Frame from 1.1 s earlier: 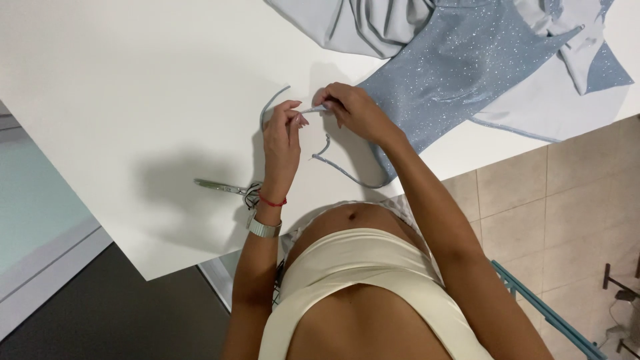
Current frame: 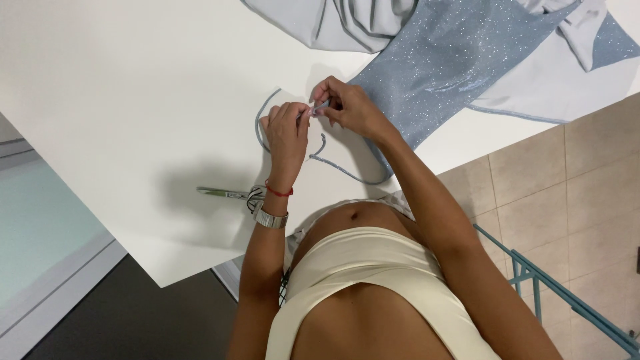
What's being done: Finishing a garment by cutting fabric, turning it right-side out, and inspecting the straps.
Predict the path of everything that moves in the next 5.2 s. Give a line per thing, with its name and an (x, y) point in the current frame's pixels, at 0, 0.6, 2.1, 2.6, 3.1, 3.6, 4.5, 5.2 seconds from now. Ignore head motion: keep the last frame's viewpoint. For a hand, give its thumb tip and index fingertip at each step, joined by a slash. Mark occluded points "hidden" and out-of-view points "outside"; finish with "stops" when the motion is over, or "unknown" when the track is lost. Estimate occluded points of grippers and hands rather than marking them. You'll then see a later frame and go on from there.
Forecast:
sparkly blue garment with thin straps: (445, 70) (446, 69) (447, 71) (443, 67) (442, 65) (443, 63) (464, 54) outside
left hand: (311, 109)/(309, 117) (296, 120)/(296, 131) (185, 183)/(197, 190) (170, 193)/(183, 198) (189, 184)/(202, 191) (173, 192)/(184, 198) (221, 163)/(214, 156) outside
right hand: (319, 111)/(316, 101) (319, 111)/(317, 101) (320, 113)/(318, 102) (321, 112)/(317, 101) (320, 112)/(318, 101) (321, 110)/(318, 99) (352, 139)/(347, 127) outside

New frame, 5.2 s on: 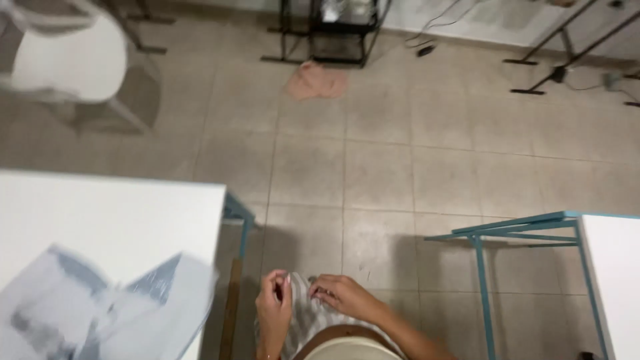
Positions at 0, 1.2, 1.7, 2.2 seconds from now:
right hand: (315, 294)/(309, 296) outside unknown

